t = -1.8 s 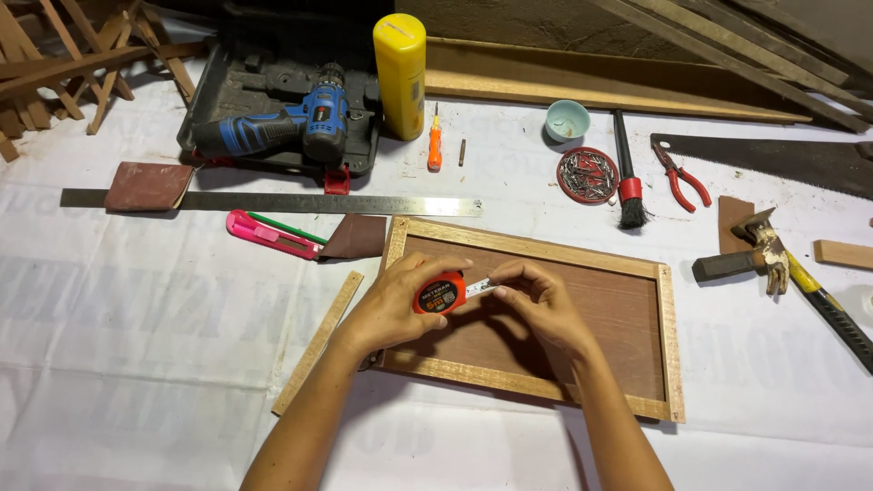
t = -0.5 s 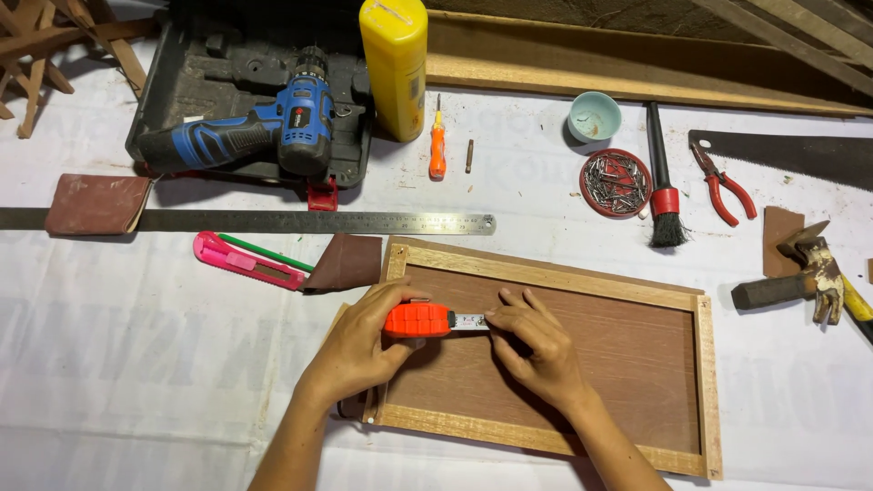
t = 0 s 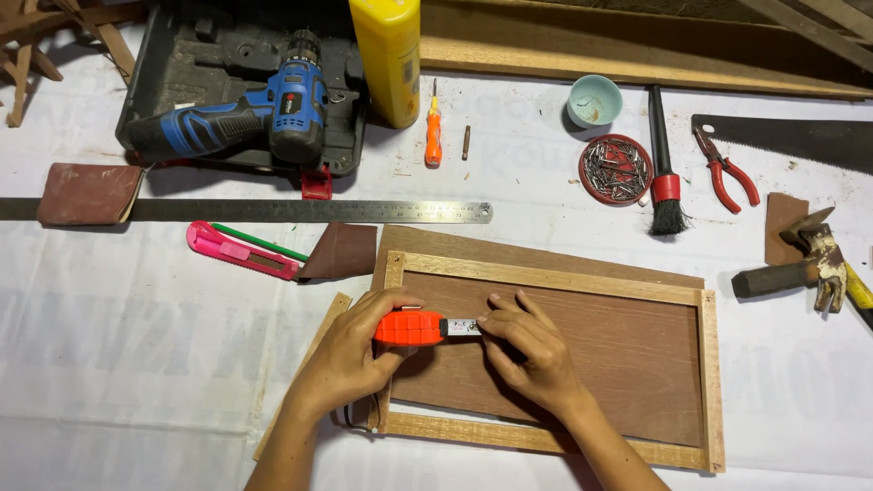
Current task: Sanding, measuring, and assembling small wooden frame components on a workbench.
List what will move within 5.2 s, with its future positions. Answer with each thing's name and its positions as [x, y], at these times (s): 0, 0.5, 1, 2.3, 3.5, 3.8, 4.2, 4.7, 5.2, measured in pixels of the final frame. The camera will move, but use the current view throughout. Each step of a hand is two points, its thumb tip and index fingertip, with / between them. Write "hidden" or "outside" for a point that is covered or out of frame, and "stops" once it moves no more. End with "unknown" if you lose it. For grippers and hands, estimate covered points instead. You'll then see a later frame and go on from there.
orange tape measure: [409, 327] [422, 329] [450, 340] [394, 288] [433, 356] [454, 365] [480, 381] [523, 372] [595, 331]
rectangular wooden frame: [548, 360] [545, 351] [545, 351] [542, 343] stops
left hand: [409, 349]/[416, 306] [415, 349]/[424, 306] [443, 358]/[456, 318] [410, 309]/[405, 261] [450, 369]/[414, 335] [444, 352]/[454, 334] [485, 381]/[491, 344] [535, 386]/[539, 337] [599, 314]/[605, 325]
right hand: [488, 341]/[481, 326] [495, 337]/[492, 321] [483, 342]/[482, 329] [499, 299]/[497, 291] [470, 341]/[461, 329] [486, 348]/[481, 333] [513, 362]/[494, 339] [552, 373]/[542, 341] [619, 355]/[621, 330]

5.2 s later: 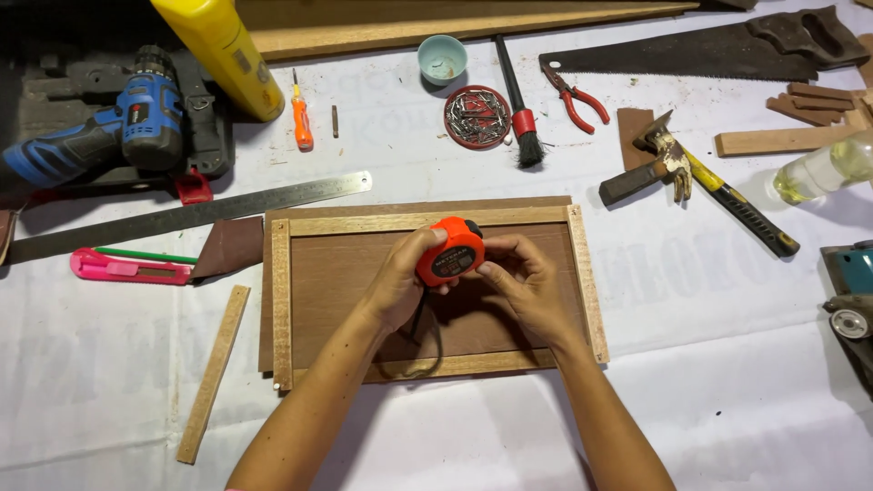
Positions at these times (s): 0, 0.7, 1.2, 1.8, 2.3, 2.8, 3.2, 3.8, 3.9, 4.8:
orange tape measure: [452, 252] [519, 205] [508, 191] [500, 186] [495, 190] [496, 191] [496, 193] [504, 206] [507, 211] [425, 287]
left hand: [436, 232]/[459, 245] [527, 237]/[523, 205] [516, 215]/[508, 183] [508, 208]/[501, 178] [502, 210]/[495, 181] [502, 213]/[496, 183] [502, 215]/[494, 184] [511, 217]/[499, 191] [511, 226]/[499, 196] [423, 305]/[414, 272]
right hand: [480, 270]/[480, 249] [565, 227]/[562, 216] [589, 208]/[587, 196] [592, 206]/[589, 194] [595, 203]/[589, 193] [595, 205]/[587, 195] [597, 206]/[587, 196] [602, 205]/[585, 188] [590, 211]/[572, 189] [445, 288]/[438, 258]

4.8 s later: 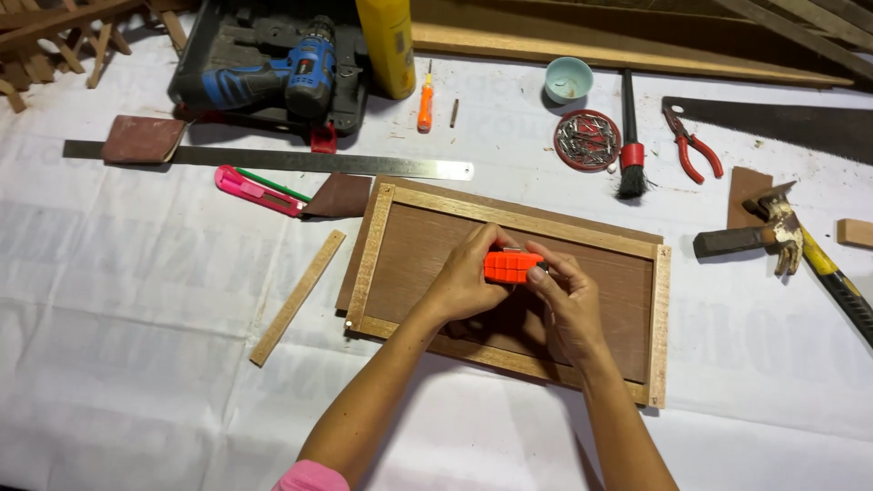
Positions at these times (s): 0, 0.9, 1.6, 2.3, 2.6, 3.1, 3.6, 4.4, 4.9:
orange tape measure: [513, 267] [327, 195] [347, 193] [441, 218] [521, 237] [620, 231] [639, 220] [622, 228] [623, 230]
green pencil: [274, 184] [274, 184] [291, 189] [428, 207] [509, 220] [601, 215] [621, 206] [605, 216] [604, 218]
left hand: [508, 282]/[508, 249] [285, 188]/[293, 174] [297, 192]/[302, 189] [443, 248]/[435, 198] [509, 258]/[518, 216] [617, 255]/[619, 212] [640, 238]/[648, 202] [629, 245]/[632, 210] [626, 247]/[630, 212]
right hand: [532, 273]/[530, 247] [346, 191]/[349, 179] [364, 191]/[369, 177] [466, 220]/[464, 200] [548, 240]/[538, 223] [649, 247]/[644, 234] [687, 248]/[686, 230] [687, 251]/[688, 245] [667, 268]/[665, 246]

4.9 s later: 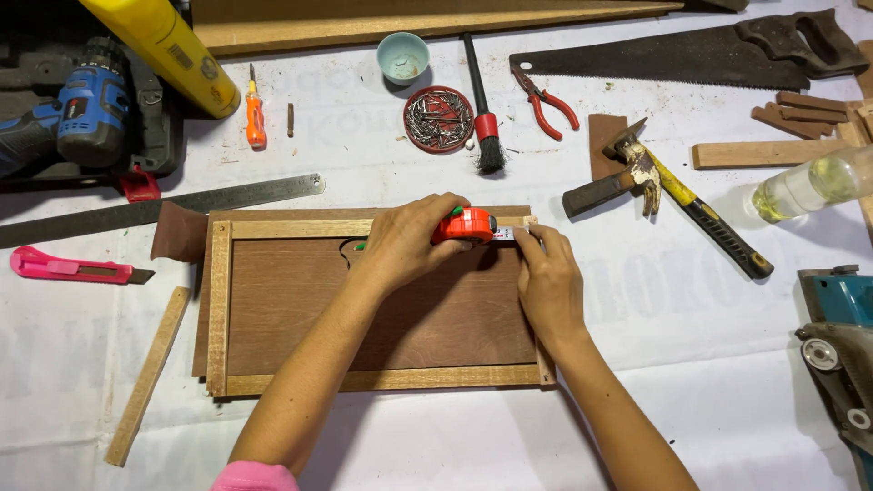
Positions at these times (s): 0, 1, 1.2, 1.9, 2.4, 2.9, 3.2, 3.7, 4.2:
orange tape measure: [467, 225] [405, 227] [408, 225] [414, 223] [415, 246] stops
green pencil: [452, 213] [390, 211] [392, 208] [398, 202] [393, 152] [419, 175] stops
left hand: [469, 247]/[463, 208] [406, 251]/[400, 210] [403, 248]/[403, 207] [407, 251]/[406, 205] [411, 119]/[430, 149] [440, 194]/[436, 184] [442, 199]/[436, 191] stops
right hand: [524, 251]/[516, 229] [455, 272]/[448, 227] [452, 271]/[446, 224] stops

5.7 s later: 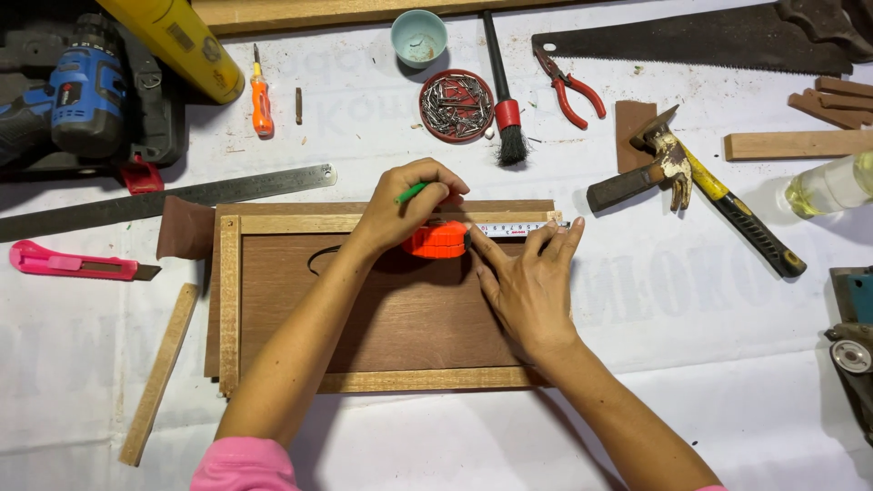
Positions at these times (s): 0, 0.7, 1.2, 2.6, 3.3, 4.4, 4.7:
orange tape measure: [438, 240] [454, 248] [488, 275] [589, 209] [591, 145] [577, 151] [577, 151]
green pencil: [413, 192] [427, 252] [457, 286] [545, 234] [574, 162] [559, 187] [513, 209]
left hand: [443, 189]/[458, 190] [449, 282]/[463, 244] [484, 317]/[504, 281] [582, 246]/[607, 199] [578, 150]/[598, 110] [532, 176]/[548, 157] [487, 200]/[495, 183]
right hand: [480, 263]/[471, 219] [516, 253]/[516, 229] [530, 298]/[527, 271] [598, 250]/[629, 194] [611, 152]/[624, 112] [557, 191]/[561, 150] [501, 221]/[505, 180]

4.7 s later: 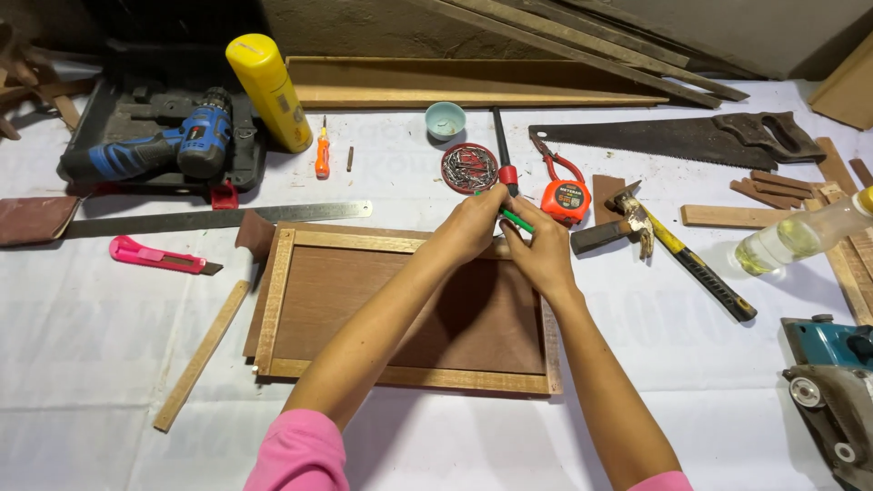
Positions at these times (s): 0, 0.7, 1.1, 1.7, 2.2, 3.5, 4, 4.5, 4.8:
green pencil: [514, 220] [494, 252] [467, 269] [326, 300] [199, 319] [192, 280] [210, 291] stops
short wooden strip: [202, 356] [202, 356] [202, 356] [202, 356] [202, 356] [202, 356] [222, 342] [256, 345] [360, 337]
left hand: [494, 215]/[501, 201] [490, 262]/[484, 250] [469, 297]/[465, 277] [334, 327]/[325, 305] [206, 346]/[188, 307] [185, 316]/[170, 295] [198, 360]/[190, 348] [245, 346]/[229, 332] [361, 335]/[350, 310]
right hand: [505, 225]/[509, 196] [489, 277]/[492, 247] [484, 305]/[485, 275] [335, 345]/[329, 296] [208, 363]/[198, 318] [207, 314]/[183, 284] [191, 365]/[182, 321] [255, 341]/[261, 292] [369, 327]/[374, 290]

